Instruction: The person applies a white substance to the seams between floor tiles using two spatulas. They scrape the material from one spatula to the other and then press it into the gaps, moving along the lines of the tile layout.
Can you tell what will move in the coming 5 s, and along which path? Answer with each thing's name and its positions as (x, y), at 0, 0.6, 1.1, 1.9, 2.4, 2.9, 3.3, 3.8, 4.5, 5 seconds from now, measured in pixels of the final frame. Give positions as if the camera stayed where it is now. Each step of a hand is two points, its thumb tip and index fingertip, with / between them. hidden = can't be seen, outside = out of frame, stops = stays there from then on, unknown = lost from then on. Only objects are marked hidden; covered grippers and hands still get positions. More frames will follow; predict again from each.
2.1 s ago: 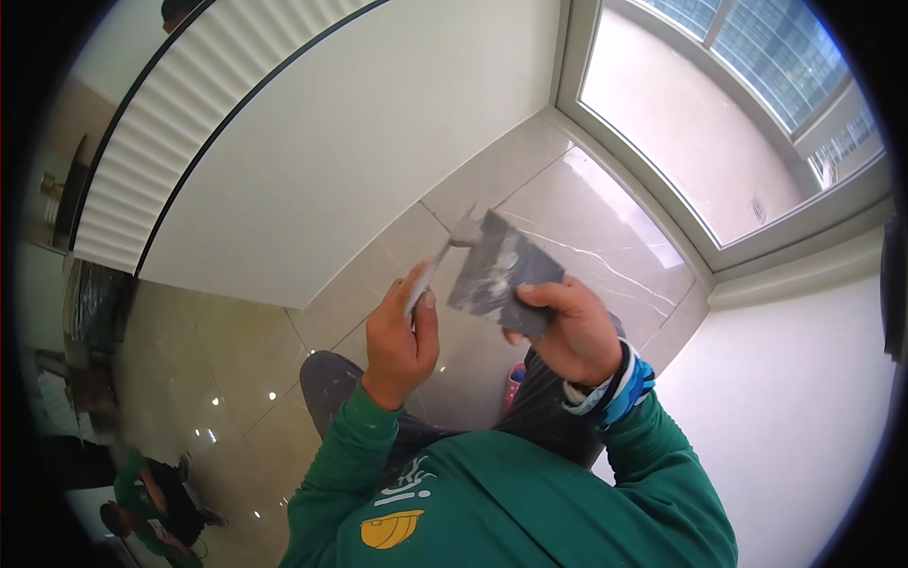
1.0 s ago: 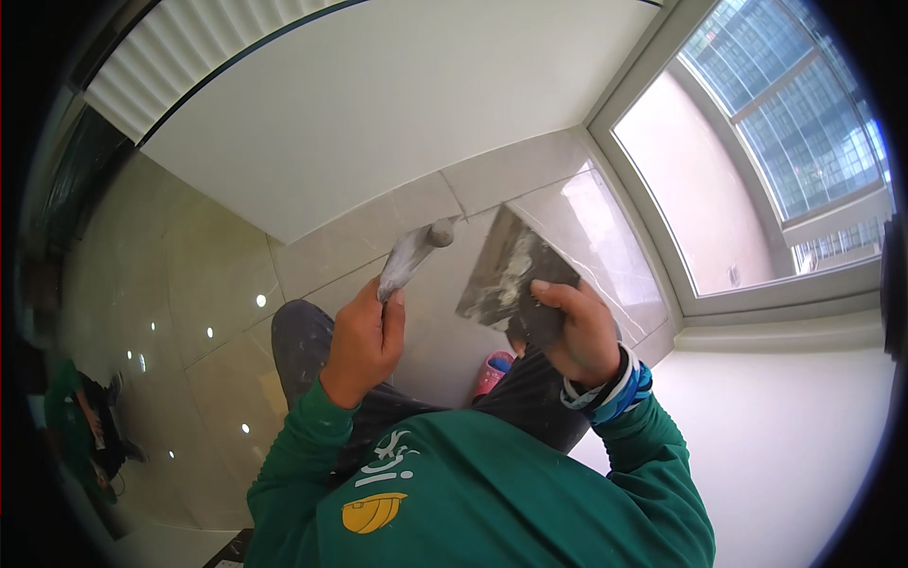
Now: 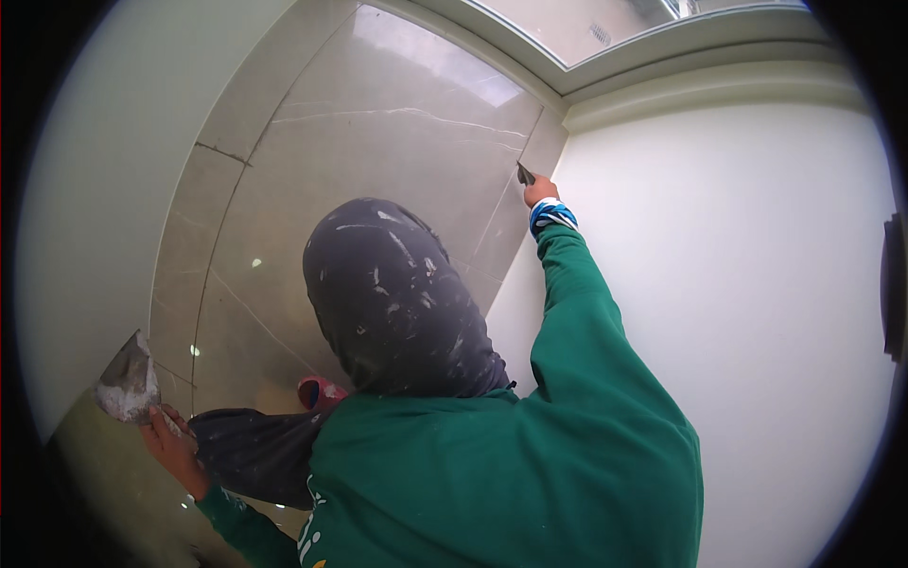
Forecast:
wide putty knife with wooden handle: (130, 390) (126, 388) (123, 397) (121, 410) (121, 414) (124, 416) (123, 412) (124, 405) (164, 337) (86, 375)
dark flat rectangular scraper blade: (525, 175) (523, 165) (515, 177) (499, 195) (483, 201) (475, 211) (486, 197) (492, 162) (313, 97) (159, 147)
left hand: (151, 408)/(162, 413) (149, 409)/(163, 416) (146, 416)/(163, 425) (150, 428)/(157, 429) (150, 431)/(161, 434) (150, 429)/(162, 431) (150, 426)/(164, 430) (149, 421)/(159, 419) (174, 385)/(191, 361) (130, 425)/(121, 392)
right hand: (531, 186)/(526, 175) (543, 173)/(528, 164) (535, 178)/(522, 173) (519, 195)/(503, 194) (498, 200)/(485, 199) (489, 210)/(479, 208) (501, 198)/(489, 196) (507, 168)/(500, 164) (336, 145)/(305, 100) (192, 173)/(150, 152)

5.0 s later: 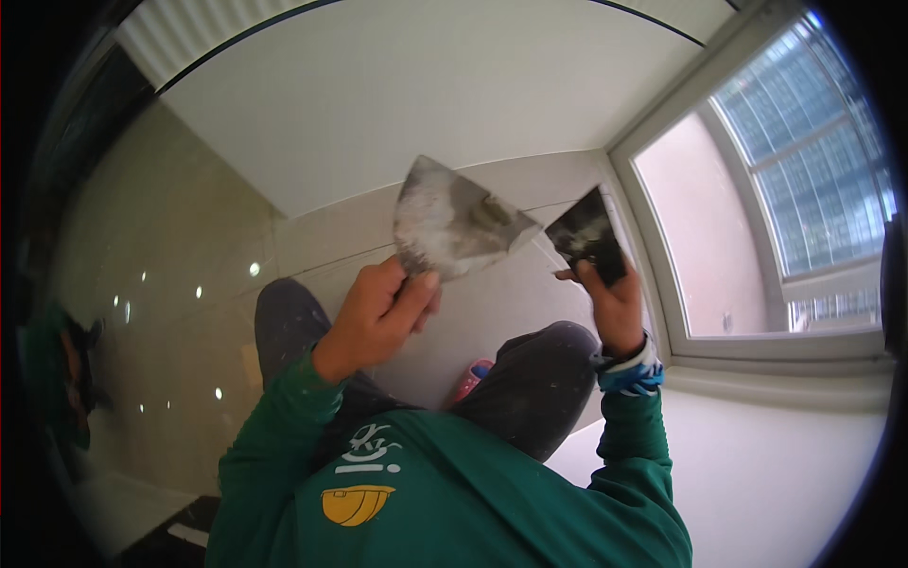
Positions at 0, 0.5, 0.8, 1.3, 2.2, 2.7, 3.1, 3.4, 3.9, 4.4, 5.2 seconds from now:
wide putty knife with wooden handle: (447, 230) (419, 276) (434, 298) (431, 268) (315, 232) (317, 229) (321, 227) (313, 226) (311, 224) stops
dark flat rectangular scraper blade: (587, 237) (570, 251) (500, 280) (498, 285) (561, 392) (555, 394) (545, 408) (532, 410) (564, 385) (537, 399) (548, 391)
left hand: (434, 285)/(450, 269) (407, 314)/(415, 299) (412, 330)/(433, 334) (406, 308)/(415, 273) (315, 262)/(314, 276) (314, 258)/(314, 276) (321, 260)/(319, 274) (312, 258)/(312, 269) stops
right hand: (587, 265)/(582, 232) (566, 284)/(552, 258) (536, 286)/(494, 261) (528, 297)/(494, 284) (577, 405)/(568, 393) (561, 403)/(558, 399) (553, 415)/(550, 410) (538, 419)/(536, 408) (564, 398)/(564, 397) (537, 409)/(538, 402) (554, 399)/(555, 397)

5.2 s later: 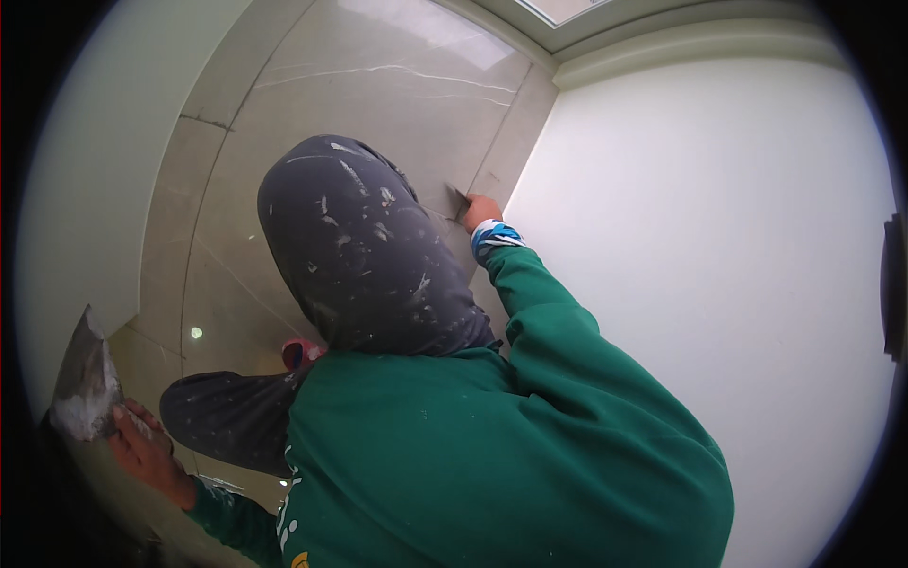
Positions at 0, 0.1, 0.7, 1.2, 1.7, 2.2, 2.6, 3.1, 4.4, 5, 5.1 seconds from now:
wide putty knife with wooden handle: (85, 390) (85, 391) (84, 385) (123, 354) (363, 368) (261, 221) (219, 210) (70, 353) (47, 346) (55, 355) (59, 356)
dark flat rectangular scraper blade: (458, 200) (481, 177) (489, 147) (475, 154) (494, 327) (622, 215) (660, 93) (510, 222) (512, 214) (531, 213) (534, 213)
left hand: (115, 408)/(126, 406) (114, 408)/(129, 409) (110, 400)/(120, 396) (135, 409)/(142, 372) (341, 444)/(366, 417) (227, 345)/(215, 274) (214, 303)/(211, 271) (98, 384)/(112, 393) (79, 387)/(97, 400) (84, 392)/(99, 403) (86, 397)/(101, 407)
right hand: (472, 204)/(472, 199) (482, 193)/(482, 189) (497, 163)/(495, 157) (476, 167)/(464, 165) (552, 311)/(548, 313) (669, 263)/(595, 232) (677, 154)/(642, 132) (529, 238)/(523, 225) (516, 231)/(522, 216) (530, 232)/(532, 231) (532, 229)/(534, 230)

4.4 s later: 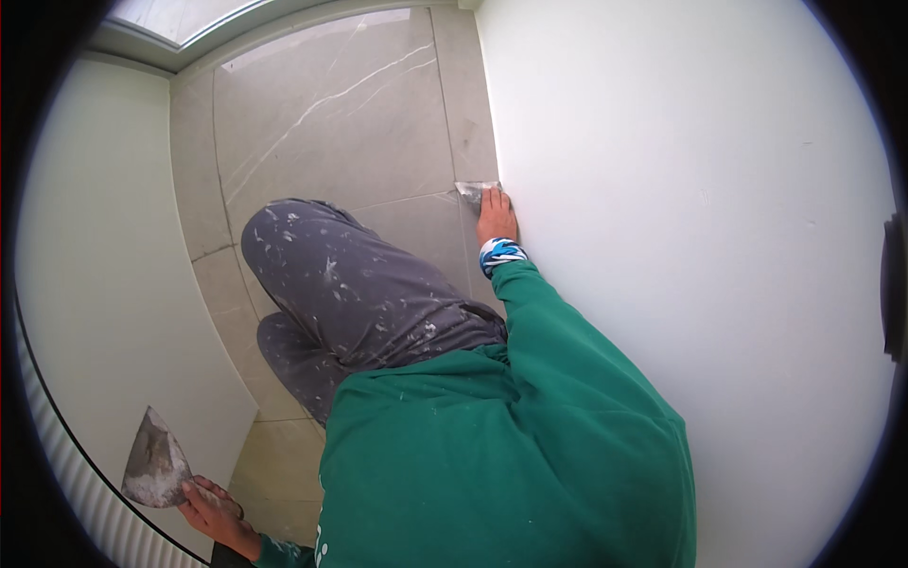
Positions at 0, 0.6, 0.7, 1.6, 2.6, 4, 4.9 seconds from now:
dark flat rectangular scraper blade: (477, 193) (492, 186) (495, 184) (455, 213) (468, 178) (471, 207) (414, 194)
right hand: (487, 208)/(488, 189) (497, 206)/(501, 202) (498, 202)/(503, 200) (468, 226)/(464, 210) (480, 200)/(478, 186) (482, 225)/(479, 213) (421, 211)/(426, 206)

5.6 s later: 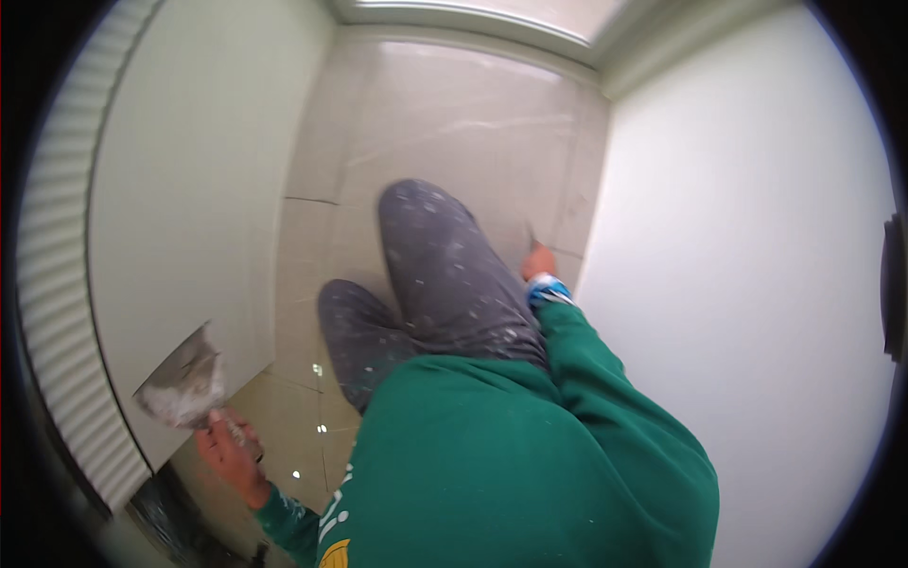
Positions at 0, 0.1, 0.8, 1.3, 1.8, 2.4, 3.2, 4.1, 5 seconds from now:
wide putty knife with wooden handle: (187, 389) (203, 385) (217, 380) (195, 393) (207, 349) (219, 342) (295, 353) (248, 377) (243, 406)
dark flat rectangular scraper blade: (532, 237) (547, 230) (191, 338) (320, 174) (357, 155) (360, 188) (290, 314) (264, 335) (235, 322)
left hand: (212, 409)/(221, 411) (223, 409)/(232, 408) (239, 405)/(254, 404) (224, 414)/(240, 412) (237, 367)/(253, 365) (250, 359)/(260, 352) (305, 389)/(284, 364) (269, 404)/(244, 386) (272, 435)/(274, 417)
right hand: (531, 252)/(532, 247) (544, 242)/(545, 241) (210, 324)/(165, 353) (336, 202)/(328, 191) (373, 142)/(363, 154) (373, 178)/(363, 185) (303, 313)/(288, 309) (269, 326)/(260, 322) (263, 310)/(226, 335)

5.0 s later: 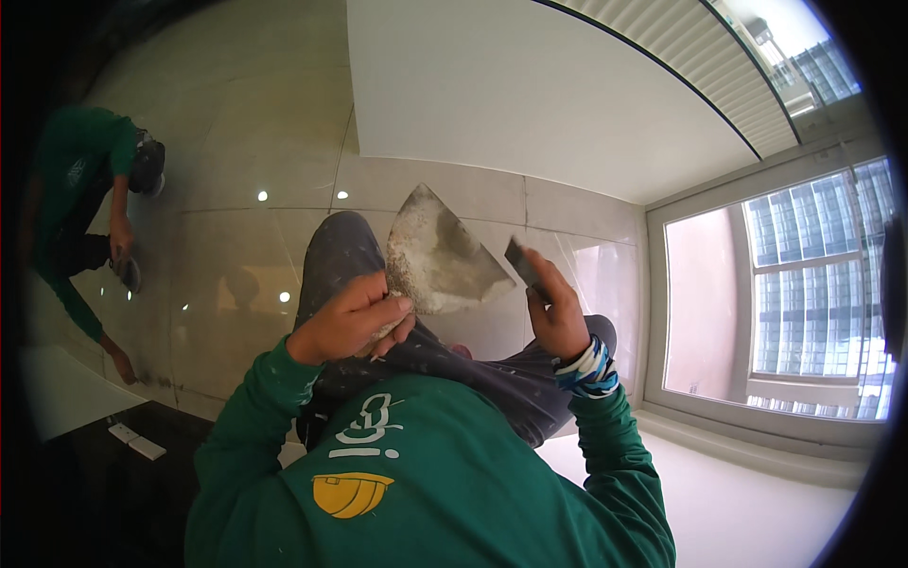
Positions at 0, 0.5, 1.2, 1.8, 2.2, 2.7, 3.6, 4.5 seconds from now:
wide putty knife with wooden handle: (430, 266) (426, 245) (285, 216) (257, 226) stops
dark flat rectangular scraper blade: (525, 267) (529, 251) (547, 244) (521, 232) (530, 238) stops
left hand: (404, 306)/(418, 303) (392, 276)/(403, 253) (285, 242)/(290, 250) (259, 254)/(266, 265) (260, 253)/(268, 263) (261, 253)/(267, 261) stops
right hand: (536, 295)/(515, 257) (548, 261)/(528, 234) (547, 246)/(546, 249) (522, 240)/(523, 240) (529, 247)/(528, 246) (527, 253)/(528, 250) (538, 252)/(531, 243) (537, 245)/(528, 242)

